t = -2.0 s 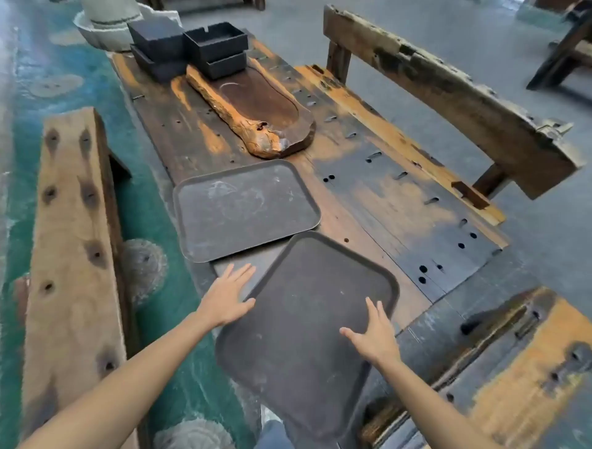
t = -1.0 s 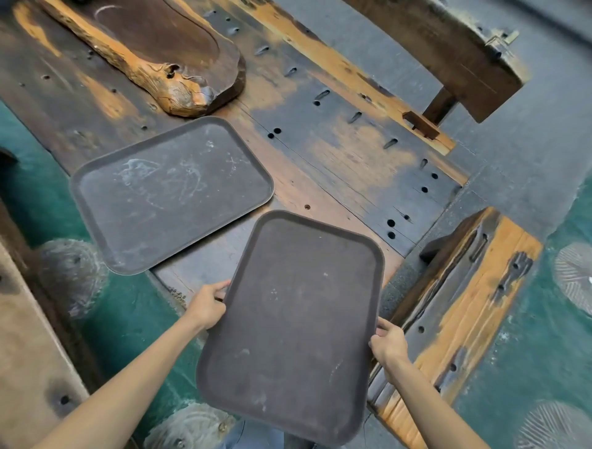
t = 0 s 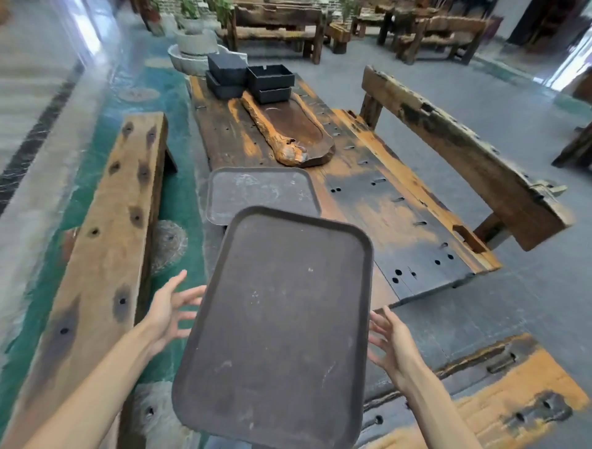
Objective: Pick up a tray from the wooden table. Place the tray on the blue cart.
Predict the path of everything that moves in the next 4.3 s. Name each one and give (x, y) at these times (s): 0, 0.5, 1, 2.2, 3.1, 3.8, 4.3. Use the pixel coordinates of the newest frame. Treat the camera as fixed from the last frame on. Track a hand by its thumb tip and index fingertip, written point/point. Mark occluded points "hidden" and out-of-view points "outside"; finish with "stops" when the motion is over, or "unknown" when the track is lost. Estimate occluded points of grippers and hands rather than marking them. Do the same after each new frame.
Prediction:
dark brown serving tray: (278, 322) (157, 440) outside outside outside outside outside
left hand: (189, 275)/(214, 294) outside unknown
right hand: (380, 310)/(360, 316) (278, 331)/(257, 355) outside outside outside outside outside

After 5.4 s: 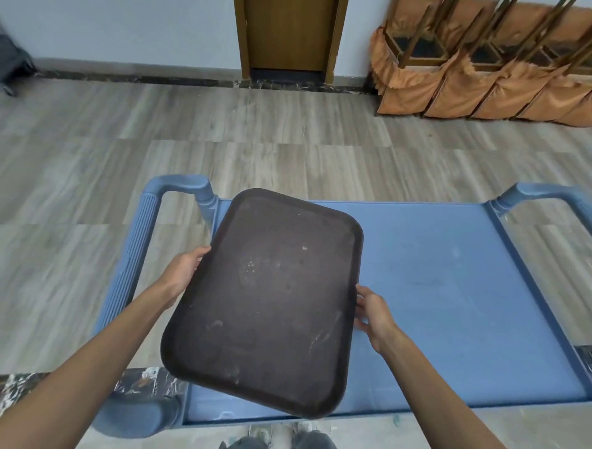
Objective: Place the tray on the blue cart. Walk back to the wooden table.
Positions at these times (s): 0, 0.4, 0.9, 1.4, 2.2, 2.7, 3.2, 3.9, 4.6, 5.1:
left hand: (208, 246)/(219, 259) (216, 261)/(210, 256) (188, 318)/(158, 281) outside outside outside unknown
right hand: (359, 290)/(344, 294) (363, 293)/(353, 293) (258, 299)/(270, 254) (15, 398)/(30, 322) outside outside unknown

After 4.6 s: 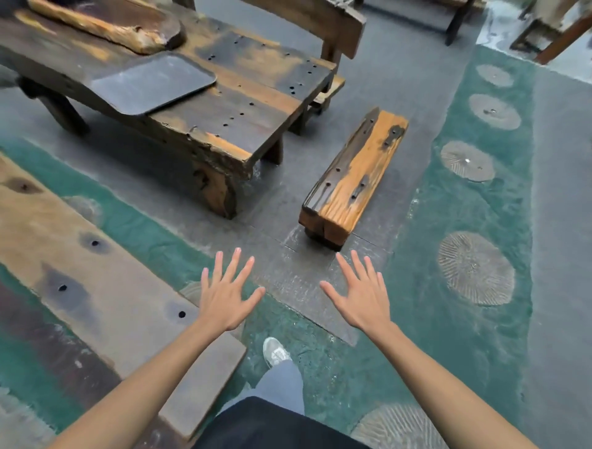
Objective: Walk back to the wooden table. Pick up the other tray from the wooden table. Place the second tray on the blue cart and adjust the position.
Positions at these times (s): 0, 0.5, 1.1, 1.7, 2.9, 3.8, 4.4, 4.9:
gray tray with white scuffs: (153, 83) (153, 83) (153, 83) (153, 83) (160, 80) (228, 126) (302, 206) (375, 353)
left hand: (262, 288)/(251, 258) (223, 196)/(207, 177) (166, 113)/(150, 103) (131, 61)/(123, 49) (125, 61)/(138, 58) (209, 93)/(228, 90) (309, 154)/(330, 157) (415, 279)/(441, 299)
right hand: (323, 280)/(340, 254) (258, 184)/(266, 165) (195, 110)/(201, 103) (166, 81)/(176, 75) (187, 102)/(195, 98) (238, 167)/(261, 162) (262, 269)/(294, 278) (289, 412)/outside

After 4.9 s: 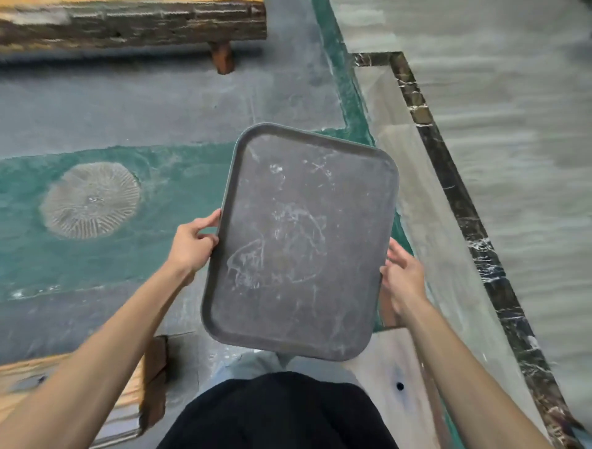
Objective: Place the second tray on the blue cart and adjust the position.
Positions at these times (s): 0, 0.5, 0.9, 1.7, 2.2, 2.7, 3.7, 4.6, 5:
gray tray with white scuffs: (302, 241) (412, 186) (502, 180) outside outside outside outside outside outside
left hand: (212, 241)/(218, 212) (354, 149)/(364, 134) (455, 130)/(469, 121) outside outside outside outside outside outside
right hand: (385, 274)/(385, 242) (470, 246)/(482, 228) (545, 251)/(563, 239) outside outside outside outside outside outside

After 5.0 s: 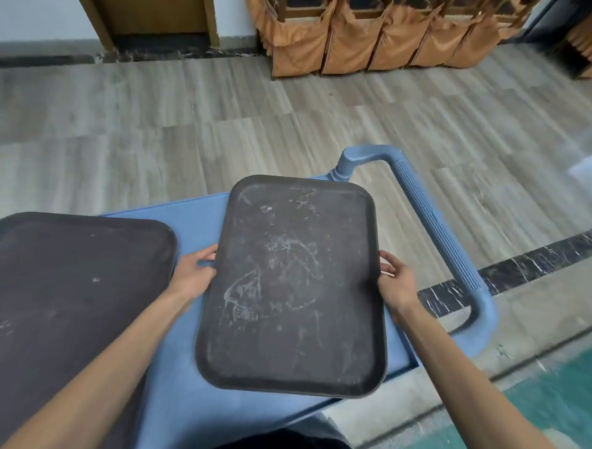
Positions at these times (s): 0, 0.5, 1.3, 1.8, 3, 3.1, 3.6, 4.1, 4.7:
dark brown serving tray: (60, 326) (60, 326) (60, 326) (60, 326) (71, 354) (72, 354) (67, 360) (54, 363) (55, 361)
left hand: (209, 272)/(214, 246) (215, 277)/(215, 253) (170, 319)/(144, 282) (5, 438)/outside outside outside outside outside outside
right hand: (376, 279)/(375, 256) (379, 280)/(377, 257) (301, 276)/(314, 233) (157, 337)/(172, 291) (171, 340)/(164, 312) (172, 338)/(163, 311) (173, 347)/(158, 321) outside/(92, 443) outside

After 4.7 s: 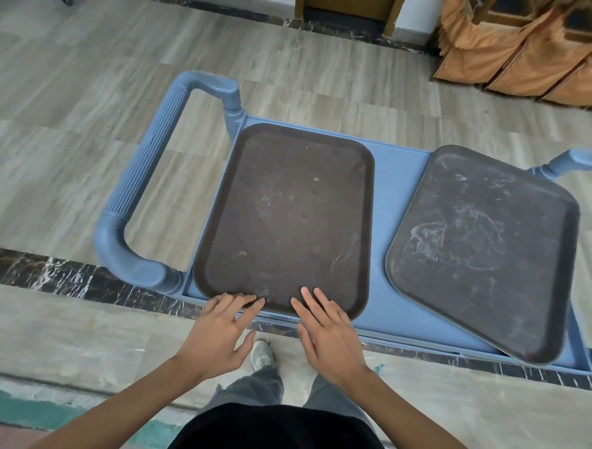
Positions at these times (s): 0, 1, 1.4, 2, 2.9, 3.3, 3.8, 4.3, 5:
gray tray with white scuffs: (483, 248) (487, 245) (484, 248) (492, 244) (483, 248) (487, 249) (491, 250) (514, 257) (507, 277)
left hand: (255, 332)/(260, 304) (405, 268)/(423, 241) (405, 265)/(420, 238) (447, 341)/(467, 335) (443, 352)/(466, 345) (447, 350)/(469, 347) (473, 350)/(479, 343) (436, 350)/(436, 330) (435, 357)/(440, 331)
right hand: (301, 323)/(295, 301) (535, 305)/(545, 287) (556, 297)/(565, 278) (560, 289)/(568, 269) (539, 282)/(538, 259) (536, 298)/(536, 266) (530, 287)/(527, 269) (482, 352)/(473, 339) (485, 362)/(480, 342)

